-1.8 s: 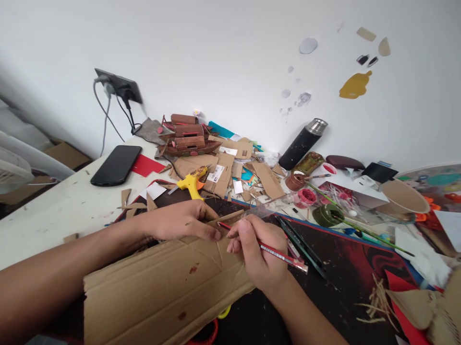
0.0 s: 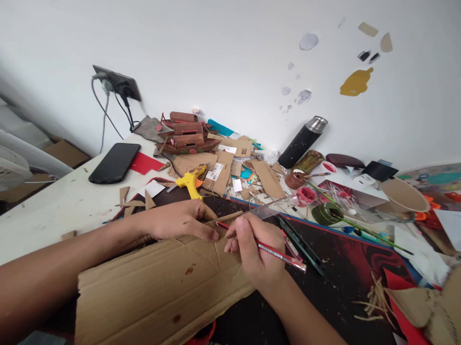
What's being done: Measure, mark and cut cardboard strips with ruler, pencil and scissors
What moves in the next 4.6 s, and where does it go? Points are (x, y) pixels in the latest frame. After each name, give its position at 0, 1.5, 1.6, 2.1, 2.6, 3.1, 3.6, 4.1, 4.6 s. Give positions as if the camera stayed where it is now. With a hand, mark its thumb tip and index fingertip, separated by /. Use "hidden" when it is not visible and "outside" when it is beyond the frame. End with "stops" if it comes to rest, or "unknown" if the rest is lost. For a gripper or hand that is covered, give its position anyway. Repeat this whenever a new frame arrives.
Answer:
brown cardboard sheet: (170, 287) (171, 286) (171, 286) (180, 267) (188, 268) (198, 270) (228, 231) (238, 236) (182, 180)
clear plastic ruler: (258, 211) (257, 213) (257, 213) (242, 186) (247, 181) (260, 192) (275, 190) (257, 195) (206, 122)
red pencil: (263, 246) (259, 249) (261, 249) (308, 225) (301, 210) (307, 210) (319, 219) (305, 218) (314, 215)
left hand: (221, 241)/(213, 249) (220, 241)/(213, 250) (220, 241)/(214, 250) (219, 215)/(212, 222) (221, 216)/(209, 223) (228, 219)/(217, 226) (218, 183)/(214, 183) (229, 201)/(225, 188) (183, 152)/(180, 150)
right hand: (238, 219)/(226, 239) (234, 222)/(224, 238) (235, 221)/(224, 238) (293, 193)/(270, 207) (289, 184)/(267, 196) (287, 183)/(277, 204) (302, 184)/(287, 208) (285, 187)/(277, 214) (302, 183)/(283, 198)

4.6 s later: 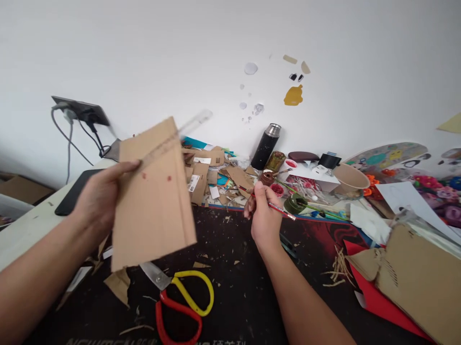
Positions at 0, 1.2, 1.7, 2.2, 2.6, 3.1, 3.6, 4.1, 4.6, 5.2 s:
brown cardboard sheet: (153, 195) (220, 276) stops
clear plastic ruler: (173, 140) (221, 243) (221, 243) (221, 243) (220, 242) (224, 248) (223, 240) (228, 237) stops
red pencil: (271, 204) (263, 207) (243, 215) (236, 219) (242, 213) (240, 215) (237, 216) (252, 203) (257, 202) (242, 214)
scissors with red and yellow handles: (173, 292) (173, 292) (154, 296) (135, 291) (145, 265) stops
left hand: (152, 170)/(151, 169) (166, 277)/(180, 268) (147, 278)/(167, 278) (131, 261)/(154, 264) (171, 266)/(194, 260) (187, 280)/(206, 271) (213, 281)/(220, 258) (213, 272)/(223, 256) (214, 273)/(223, 258) (214, 275)/(222, 253)
right hand: (256, 180)/(248, 195) (244, 185)/(240, 199) (224, 198)/(223, 210) (217, 203)/(221, 218) (225, 196)/(223, 209) (221, 199)/(222, 214) (218, 201)/(218, 214) (236, 188)/(235, 202) (244, 189)/(246, 202) (225, 202)/(229, 214)

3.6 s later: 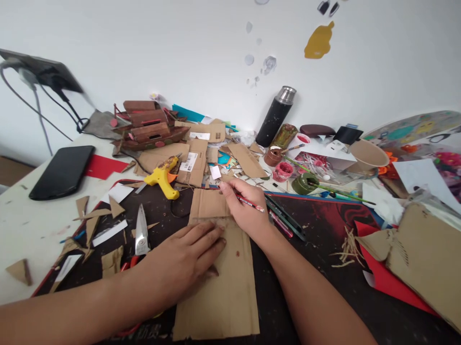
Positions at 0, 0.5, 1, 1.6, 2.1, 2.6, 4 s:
red pencil: (243, 199) (260, 185) (265, 183) (249, 197) (251, 193) (253, 190) (246, 195)
left hand: (217, 266)/(224, 242) (217, 259)/(227, 242) (218, 260)/(227, 243) (218, 261)/(226, 237) (219, 260)/(222, 231) (218, 258)/(221, 228) (219, 260)/(220, 226)
right hand: (220, 182)/(221, 197) (241, 167)/(239, 183) (250, 169)/(252, 183) (229, 183)/(233, 196) (230, 179)/(233, 194) (230, 175)/(231, 190) (223, 181)/(227, 198)

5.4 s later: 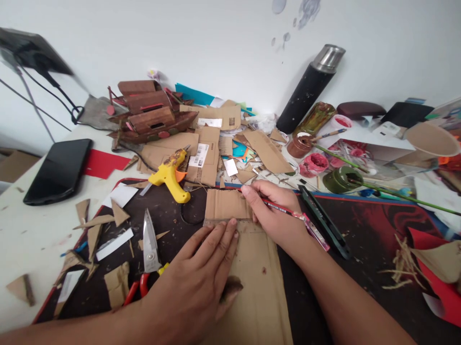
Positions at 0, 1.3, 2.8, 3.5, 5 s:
clear plastic ruler: (245, 227) (245, 227) (237, 226) stops
red pencil: (271, 204) (277, 202) (260, 208) stops
right hand: (243, 186)/(250, 208) (245, 183)/(249, 199) (232, 193)/(236, 219) stops

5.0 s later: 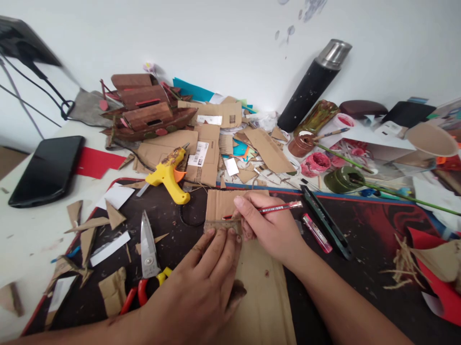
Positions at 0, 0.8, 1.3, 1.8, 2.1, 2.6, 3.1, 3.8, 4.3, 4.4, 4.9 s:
red pencil: (263, 210) (263, 211) (264, 211) (277, 200) (277, 200) (277, 197) (268, 207) (268, 207) (268, 205) (268, 205) (272, 202)
right hand: (234, 196)/(237, 222) (232, 196)/(238, 222) (232, 195)/(238, 222) (249, 183)/(250, 211) (251, 182)/(252, 211) (252, 182)/(254, 210) (239, 193)/(241, 219) (239, 191)/(244, 221) (239, 192)/(244, 221) (238, 192)/(242, 221) (244, 188)/(248, 218)

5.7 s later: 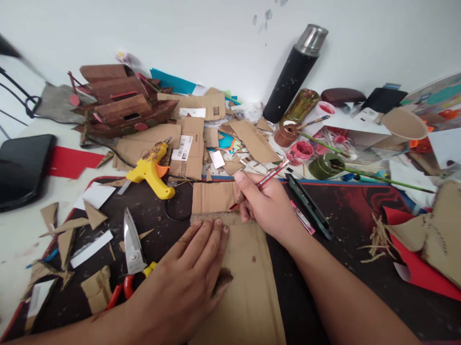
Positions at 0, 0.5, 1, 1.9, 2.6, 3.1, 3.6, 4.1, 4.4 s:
red pencil: (259, 185) (259, 185) (258, 185) (258, 184) (258, 184) (259, 184) (258, 184) (264, 181) (267, 178)
right hand: (231, 171)/(239, 199) (233, 171)/(239, 198) (232, 173)/(238, 199) (233, 172)/(238, 200) (233, 171)/(238, 198) (233, 170)/(238, 197) (232, 171)/(238, 199) (236, 167)/(242, 195) (240, 164)/(247, 193)

